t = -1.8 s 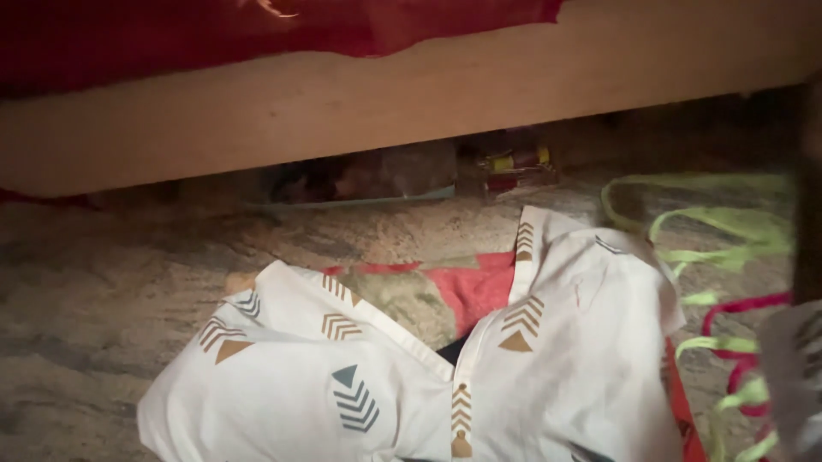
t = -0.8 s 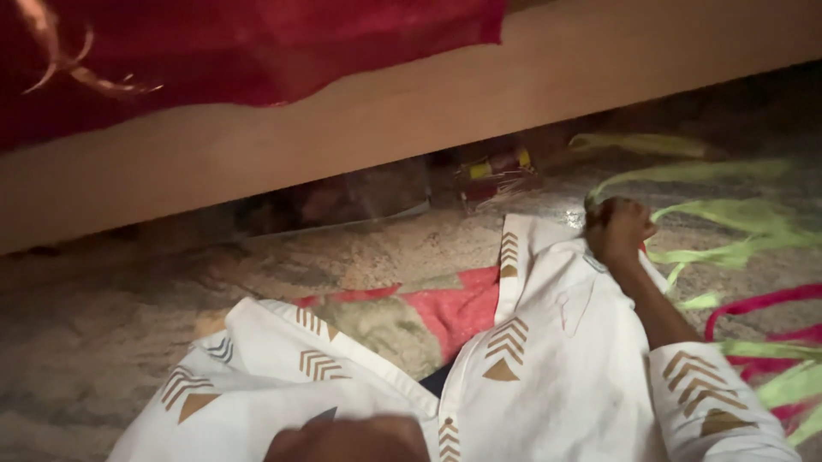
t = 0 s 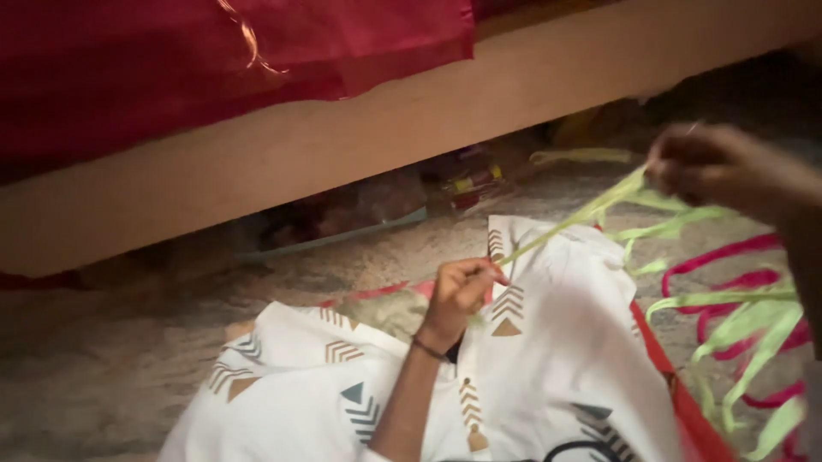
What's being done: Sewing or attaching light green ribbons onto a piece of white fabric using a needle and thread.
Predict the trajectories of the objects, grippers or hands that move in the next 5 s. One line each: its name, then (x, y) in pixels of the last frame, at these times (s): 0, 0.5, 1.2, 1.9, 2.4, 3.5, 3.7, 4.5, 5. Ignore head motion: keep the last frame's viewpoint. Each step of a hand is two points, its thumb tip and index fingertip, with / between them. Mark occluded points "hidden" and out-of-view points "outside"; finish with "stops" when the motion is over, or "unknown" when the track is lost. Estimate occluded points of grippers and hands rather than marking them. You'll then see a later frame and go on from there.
light green ribbon: (584, 213) (434, 282) (416, 295) (368, 325) (362, 310) (358, 280) (353, 271) (349, 338) (353, 332)
left hand: (499, 280)/(502, 280) (402, 282)/(410, 288) (351, 307)/(356, 311) (467, 328)/(459, 321) (441, 309)/(443, 298) (337, 262)/(359, 244) (334, 264)/(338, 240) (332, 305)/(348, 262) (333, 285)/(358, 269)
right hand: (647, 172)/(647, 175) (470, 287)/(461, 288) (509, 283)/(503, 287) (475, 329)/(470, 334) (460, 284)/(460, 289) (479, 167)/(482, 148) (452, 210)/(450, 206) (382, 322)/(367, 305) (385, 321)/(385, 324)

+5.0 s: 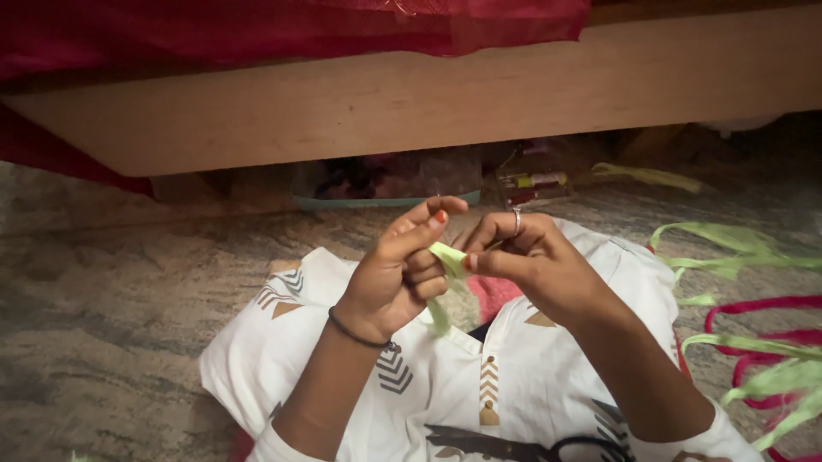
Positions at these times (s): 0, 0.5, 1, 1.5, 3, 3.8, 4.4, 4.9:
light green ribbon: (447, 263) (461, 266) (465, 272) (463, 272) (465, 285) (456, 279) (453, 276) (443, 275)
sewing needle: hidden hidden hidden hidden hidden (497, 263) (530, 275) (483, 262)
left hand: (437, 218)/(459, 211) (443, 218)/(460, 210) (462, 230)/(480, 222) (446, 223)/(460, 214) (473, 284)/(477, 270) (480, 272)/(483, 272) (477, 270)/(479, 269) (470, 263)/(475, 265)
right hand: (472, 263)/(472, 265) (487, 267)/(489, 269) (486, 273)/(476, 268) (484, 274)/(476, 275) (556, 233)/(532, 236) (513, 274)/(508, 265) (507, 276)/(504, 268) (498, 271)/(496, 262)

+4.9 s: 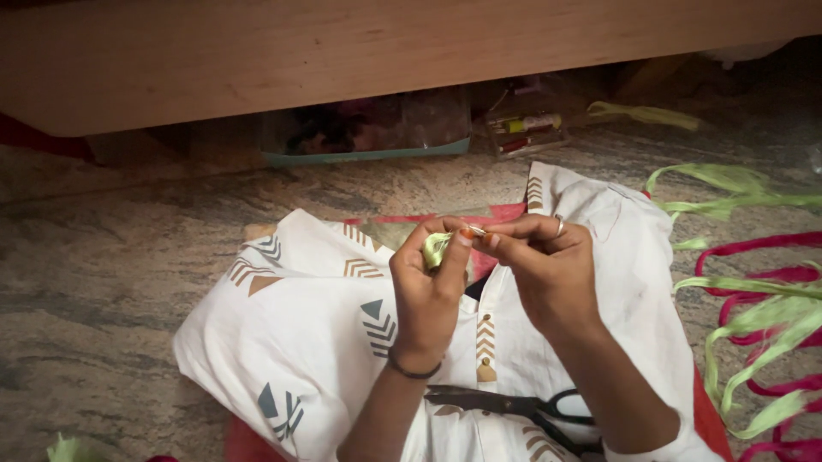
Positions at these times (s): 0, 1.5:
left hand: (468, 234)/(473, 236) (455, 238)/(451, 241)
right hand: (498, 240)/(495, 230) (489, 255)/(480, 242)

